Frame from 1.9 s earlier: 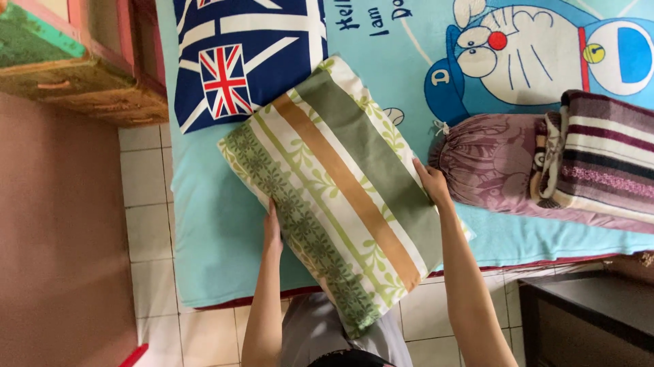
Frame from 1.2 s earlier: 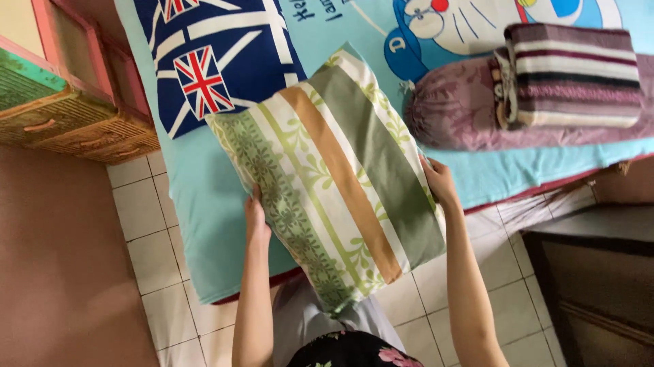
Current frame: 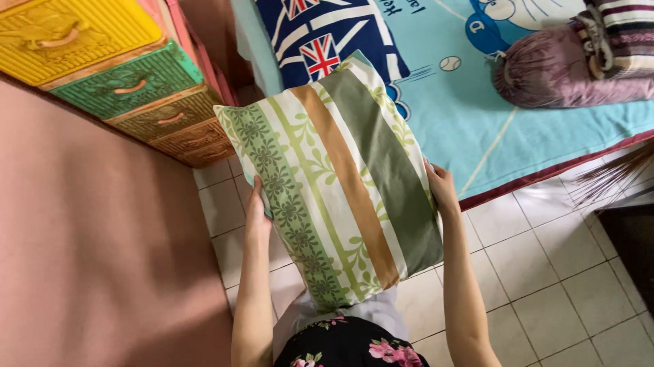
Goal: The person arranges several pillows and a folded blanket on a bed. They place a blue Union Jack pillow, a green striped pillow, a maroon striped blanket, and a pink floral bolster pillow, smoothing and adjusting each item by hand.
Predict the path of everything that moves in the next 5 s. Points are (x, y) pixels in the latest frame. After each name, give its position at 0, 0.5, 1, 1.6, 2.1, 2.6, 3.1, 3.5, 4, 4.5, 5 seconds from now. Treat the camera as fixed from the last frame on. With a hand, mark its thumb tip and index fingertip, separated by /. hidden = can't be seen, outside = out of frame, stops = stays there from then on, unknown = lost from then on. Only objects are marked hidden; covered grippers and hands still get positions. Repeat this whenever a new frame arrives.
green striped leaf-pattern pillow: (332, 186) (335, 183) (333, 183) (338, 183) (339, 182) (338, 179) (333, 185) (344, 195) (346, 188) (344, 184) (343, 183)
left hand: (257, 172)/(270, 178) (258, 174)/(271, 178) (257, 166)/(265, 173) (259, 165)/(266, 171) (259, 167)/(267, 170) (256, 166)/(261, 170) (244, 169)/(249, 178) (257, 167)/(260, 174) (243, 144)/(247, 144) (233, 144)/(242, 152) (242, 131)/(251, 136)
right hand: (421, 162)/(418, 169) (425, 160)/(423, 171) (422, 159)/(421, 171) (424, 160)/(422, 168) (418, 160)/(415, 169) (421, 159)/(418, 171) (413, 165)/(415, 172) (438, 159)/(443, 159) (400, 108)/(401, 111) (415, 108)/(411, 112) (452, 256)/(468, 267)

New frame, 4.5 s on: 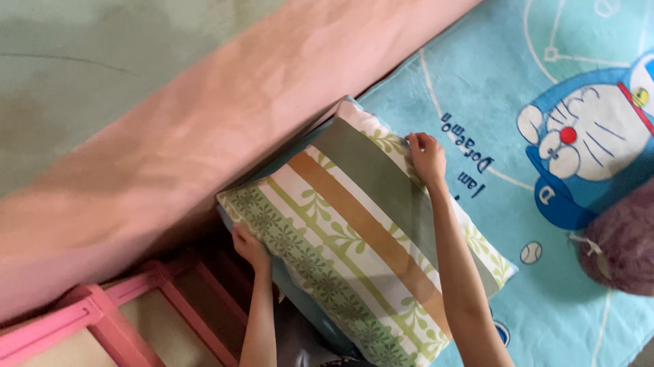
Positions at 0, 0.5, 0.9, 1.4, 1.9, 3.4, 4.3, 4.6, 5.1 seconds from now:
green striped leaf-pattern pillow: (363, 232) (362, 233) (363, 228) (362, 229) (357, 222) (362, 238) (359, 230) (354, 227) (355, 217)
left hand: (236, 224)/(246, 225) (245, 217)/(253, 212) (269, 202)/(275, 196) (263, 209)/(273, 199) (225, 202)/(243, 189) (350, 326)/(345, 320) (337, 315)/(332, 306) (332, 316)/(338, 327) (327, 314)/(332, 315)
right hand: (412, 136)/(409, 139) (488, 270)/(506, 275) (489, 275)/(473, 274) (496, 276)/(480, 277) (485, 273)/(473, 271) (389, 364)/(388, 366) (508, 252)/(491, 252) (489, 242)/(488, 245) (497, 246)/(502, 247)

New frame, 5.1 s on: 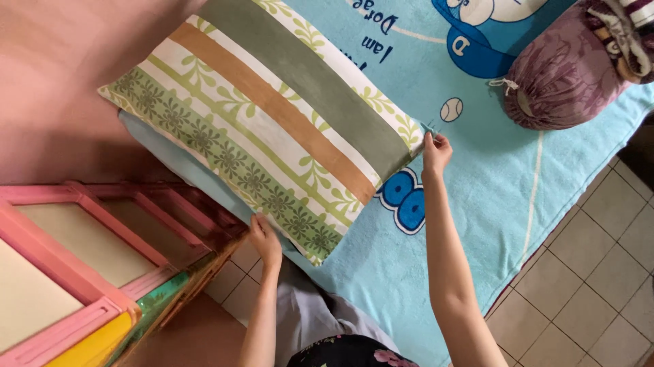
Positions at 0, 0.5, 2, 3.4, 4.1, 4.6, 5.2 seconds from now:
left hand: (258, 218)/(266, 221) (214, 176)/(221, 180) (152, 128)/(174, 143) (132, 135)/(149, 138) (172, 149)/(181, 153) (237, 195)/(243, 194) (234, 202)/(243, 201)
right hand: (426, 132)/(432, 134) (363, 85)/(368, 91) outside/(278, 15) outside/(294, 5) (374, 86)/(381, 102) (397, 107)/(398, 120) (394, 114)/(395, 122)

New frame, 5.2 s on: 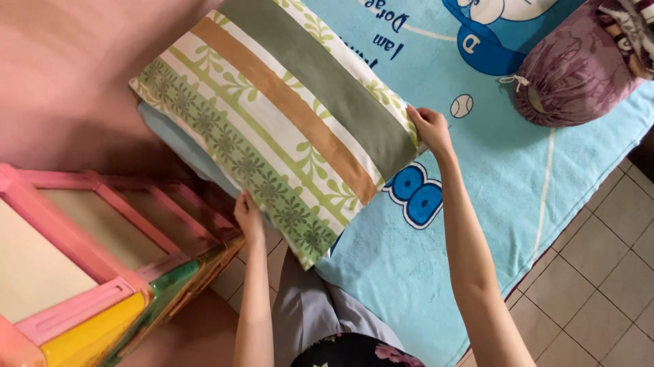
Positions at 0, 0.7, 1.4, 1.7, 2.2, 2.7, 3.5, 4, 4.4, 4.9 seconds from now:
green striped leaf-pattern pillow: (284, 114) (283, 117) (283, 115) (284, 112) (280, 108) (276, 103) (286, 99) (286, 99) (286, 99) (296, 110)
left hand: (245, 194)/(253, 194) (257, 197)/(258, 198) (175, 119)/(198, 123) (139, 95)/(171, 96) (139, 100)/(142, 99) (298, 66)/(300, 37) (270, 12)/outside (304, 109)/(316, 86) (251, 76)/(252, 53) (175, 81)/(176, 82)
right hand: (404, 110)/(405, 118) (411, 115)/(413, 116) (290, 141)/(303, 108) (255, 119)/(264, 88) (252, 122)/(256, 91) (314, 103)/(324, 72) (381, 125)/(399, 115) (305, 108)/(321, 82) (324, 148)/(348, 135) (351, 182)/(378, 181)

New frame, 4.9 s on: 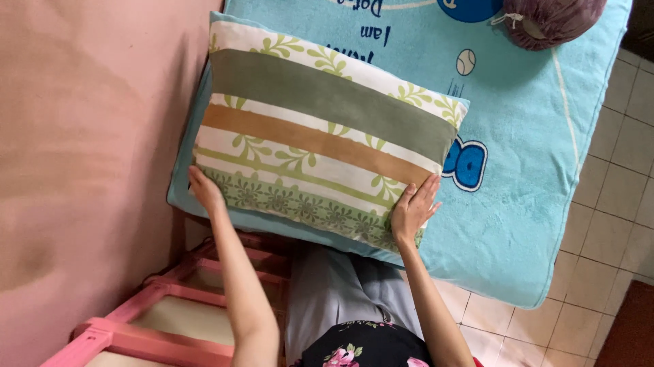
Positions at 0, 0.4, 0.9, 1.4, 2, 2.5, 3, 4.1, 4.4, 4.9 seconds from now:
left hand: (191, 166)/(188, 164) (336, 176)/(328, 155) (211, 173)/(193, 166) (369, 119)/(376, 96) (267, 91)/(252, 70) (225, 141)/(205, 128) (236, 179)/(208, 178) (390, 281)/(365, 272) (424, 312)/(401, 302) (484, 349)/(466, 338)
right hand: (411, 187)/(434, 174) (342, 187)/(351, 163) (408, 204)/(424, 186) (368, 124)/(374, 98) (399, 131)/(413, 112) (403, 132)/(419, 113) (410, 138)/(422, 119) (417, 244)/(420, 216) (426, 281)/(428, 257) (484, 325)/(490, 308)

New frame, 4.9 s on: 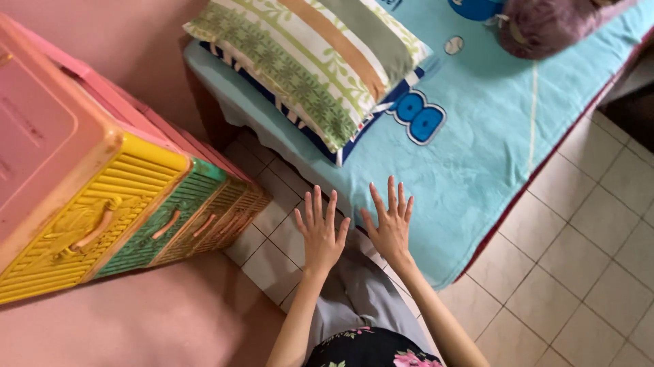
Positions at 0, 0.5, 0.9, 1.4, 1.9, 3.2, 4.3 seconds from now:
left hand: (349, 218)/(335, 191) (445, 235)/(437, 206) (552, 241)/(545, 211) (590, 202)/(586, 172) (649, 124)/(645, 93) outside outside
right hand: (362, 211)/(370, 185) (460, 227)/(473, 202) (549, 228)/(567, 205) (596, 201)/(618, 175) (643, 130)/outside outside outside

